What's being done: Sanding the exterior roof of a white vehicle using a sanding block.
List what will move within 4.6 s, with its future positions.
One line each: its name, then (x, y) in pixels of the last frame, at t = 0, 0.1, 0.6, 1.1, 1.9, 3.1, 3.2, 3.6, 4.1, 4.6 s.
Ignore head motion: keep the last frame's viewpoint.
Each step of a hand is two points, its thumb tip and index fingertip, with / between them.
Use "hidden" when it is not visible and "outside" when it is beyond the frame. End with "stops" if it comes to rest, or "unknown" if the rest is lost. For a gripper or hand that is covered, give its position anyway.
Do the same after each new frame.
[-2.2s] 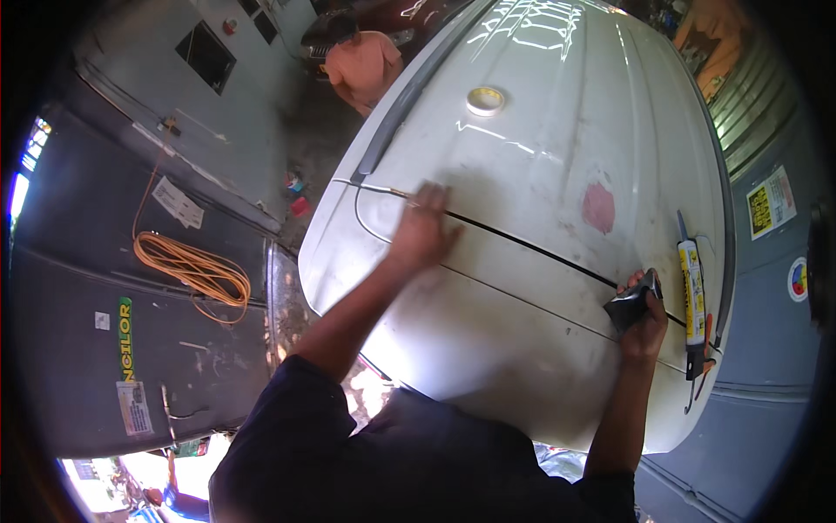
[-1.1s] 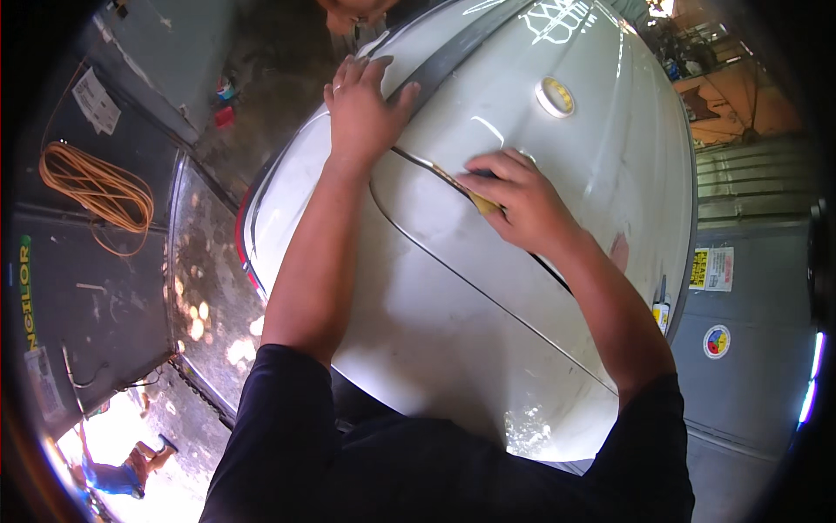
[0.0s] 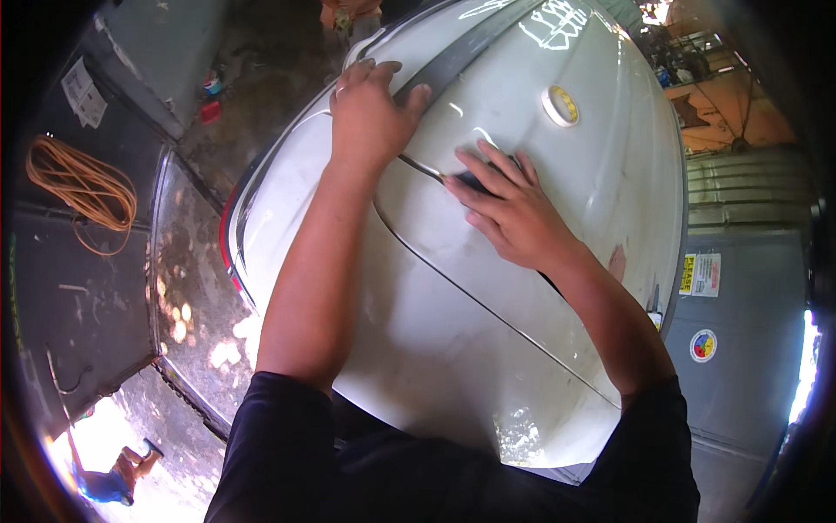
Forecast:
sanding block wrapped in dark sandpaper: (475, 179) (465, 170) (483, 182) (483, 184) (495, 194) (502, 195) (471, 169) (466, 165) (561, 275) (573, 313)
left hand: (422, 89)/(390, 67) (421, 92)/(391, 71) (419, 98)/(391, 74) (425, 93)/(396, 68) (424, 93)/(396, 70) (431, 92)/(405, 71) (432, 94)/(406, 73) (406, 92)/(385, 70) (452, 159)/(436, 93) (514, 171)/(502, 111)
right hand: (469, 214)/(450, 185) (463, 209)/(444, 180) (479, 219)/(457, 190) (480, 218)/(458, 192) (493, 230)/(470, 203) (490, 226)/(471, 199) (462, 205)/(442, 177) (444, 200)/(427, 174) (561, 291)/(571, 245) (609, 315)/(585, 288)

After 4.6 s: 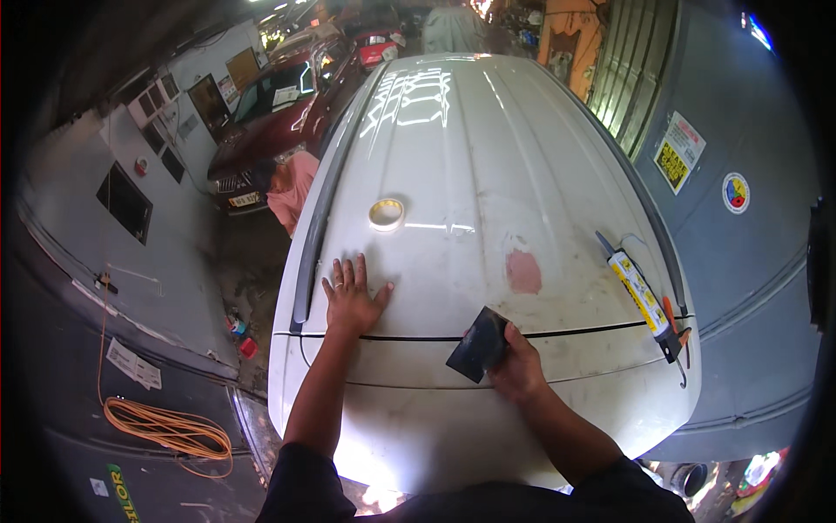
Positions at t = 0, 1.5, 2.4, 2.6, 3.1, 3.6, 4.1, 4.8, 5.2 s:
sanding block wrapped in dark sandpaper: (479, 345) (488, 341) (494, 337) (486, 340) (478, 343) (471, 343) (479, 344) (491, 342) (493, 336)
left hand: (389, 286)/(357, 257) (333, 295)/(307, 275) (334, 291)/(308, 274) (334, 281)/(308, 264) (337, 260)/(309, 245) (325, 272)/(301, 253) (322, 286)/(305, 264) (334, 244)/(319, 231) (327, 274)/(313, 259)
right hand: (514, 322)/(481, 319) (517, 316)/(489, 313) (520, 312)/(494, 306) (515, 315)/(486, 312) (507, 318)/(477, 319) (502, 319)/(473, 321) (510, 316)/(481, 317) (520, 314)/(491, 312) (521, 310)/(492, 308)

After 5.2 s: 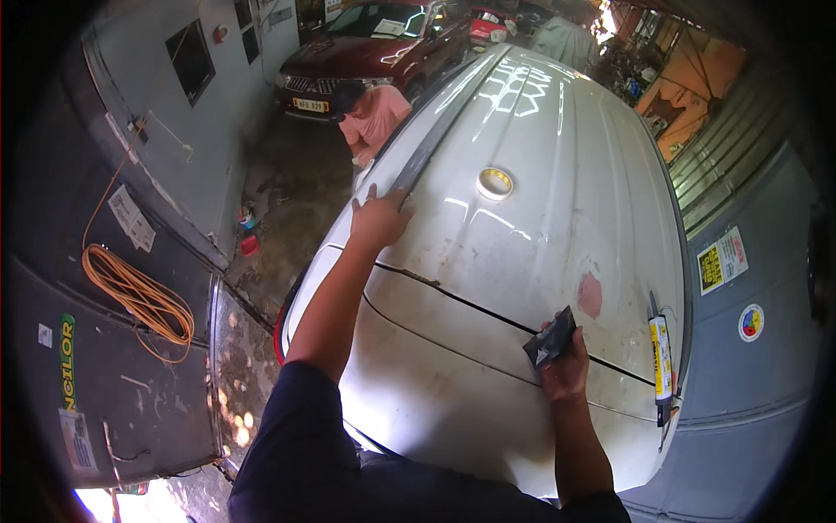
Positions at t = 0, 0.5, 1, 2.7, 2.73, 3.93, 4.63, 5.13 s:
sanding block wrapped in dark sandpaper: (550, 339) (548, 340) (543, 340) (460, 279) stops
left hand: (413, 212)/(401, 189) (405, 224)/(390, 198) (437, 262)/(421, 226) (393, 208)/(374, 196) (392, 209)/(373, 197) (388, 221)/(362, 200) (398, 218)/(372, 210) (397, 216)/(372, 212)
right hand: (584, 327)/(560, 314) (578, 331)/(558, 315) (568, 336)/(555, 317) (437, 280)/(448, 269) (436, 280)/(446, 269) (437, 281)/(450, 274) stops

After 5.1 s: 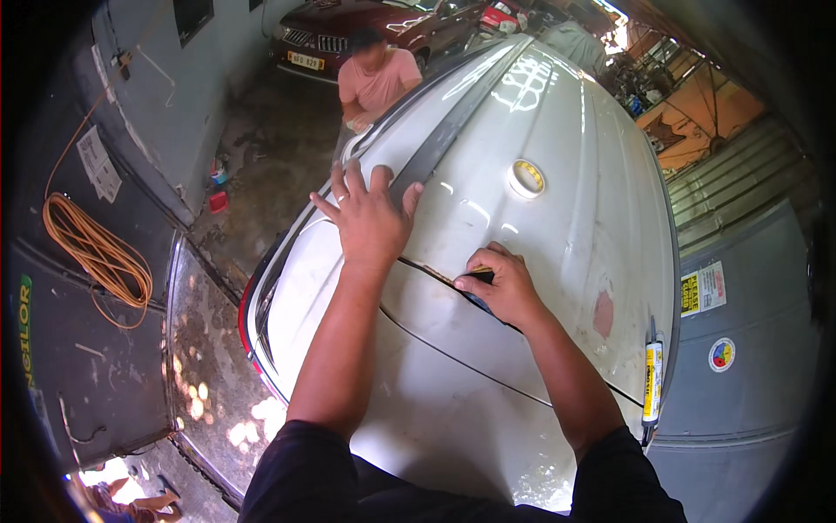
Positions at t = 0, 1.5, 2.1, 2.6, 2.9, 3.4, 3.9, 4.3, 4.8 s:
sanding block wrapped in dark sandpaper: (478, 284) (466, 269) (474, 274) (465, 272) (451, 270) (464, 282) (460, 280) (465, 278) (474, 289)
left hand: (419, 195)/(385, 184) (401, 192)/(371, 182) (408, 191)/(375, 178) (402, 195)/(369, 183) (405, 197)/(372, 183) stops
right hand: (458, 281)/(474, 275) (445, 271)/(463, 260) (453, 275)/(468, 263) (445, 274)/(461, 263) (432, 271)/(448, 260) (434, 274)/(448, 263) (428, 267)/(445, 254) (433, 262)/(451, 252) (438, 267)/(456, 256)

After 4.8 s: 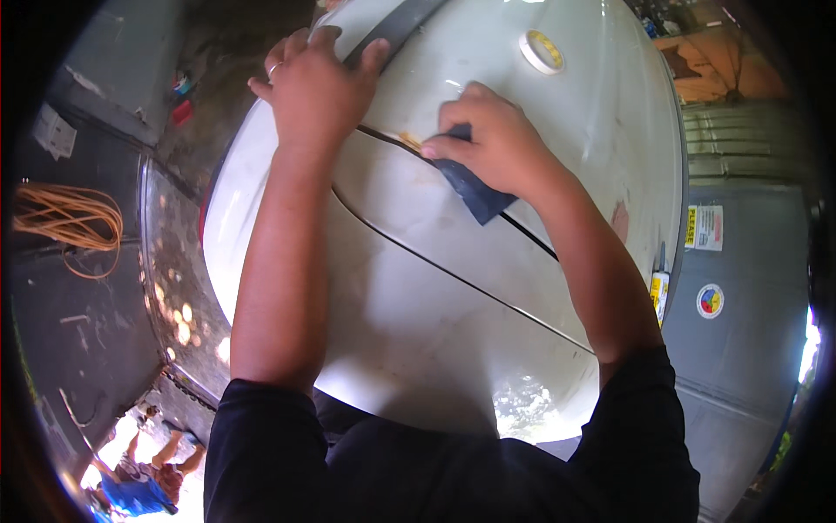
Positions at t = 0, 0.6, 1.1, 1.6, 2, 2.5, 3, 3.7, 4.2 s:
sanding block wrapped in dark sandpaper: (470, 177) (580, 188) (508, 198) (485, 205) (489, 199) (471, 191) (489, 203) (477, 193) (519, 205)
right hand: (421, 144)/(446, 131) (562, 153)/(568, 144) (497, 190)/(493, 176) (463, 170)/(459, 161) (452, 160)/(452, 152) (438, 155)/(444, 147) (455, 161)/(459, 154) (442, 152)/(449, 145) (482, 176)/(494, 167)

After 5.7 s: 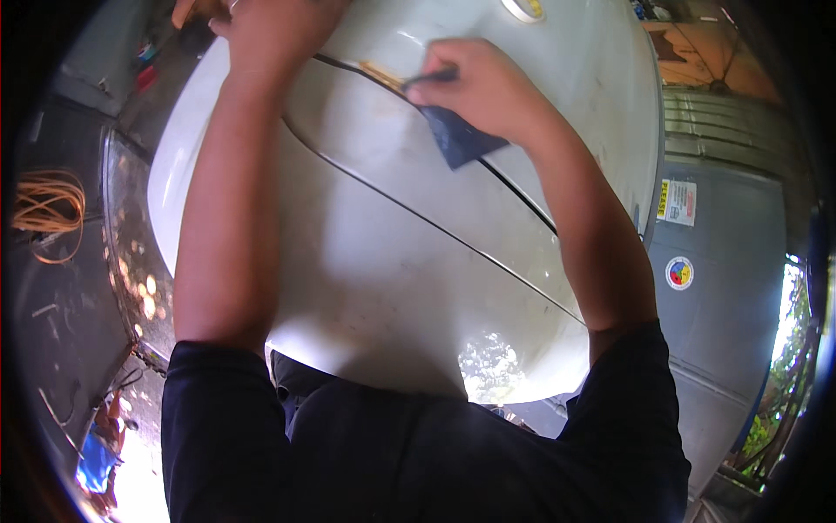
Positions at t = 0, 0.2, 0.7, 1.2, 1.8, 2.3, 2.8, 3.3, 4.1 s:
sanding block wrapped in dark sandpaper: (455, 126) (468, 129) (459, 122) (614, 287) (604, 306) (576, 204) (588, 160) (580, 178) (592, 152)
left hand: outside outside outside (454, 82)/(406, 13) (575, 189)/(575, 133) (541, 161)/(531, 100) (552, 167)/(541, 105) (552, 170)/(538, 106) (555, 173)/(543, 109)
right hand: (411, 92)/(435, 87) (413, 90)/(444, 83) (420, 91)/(446, 81) (644, 290)/(628, 269) (607, 318)/(610, 300) (560, 227)/(569, 196) (576, 188)/(577, 155) (570, 198)/(576, 164) (573, 182)/(582, 153)

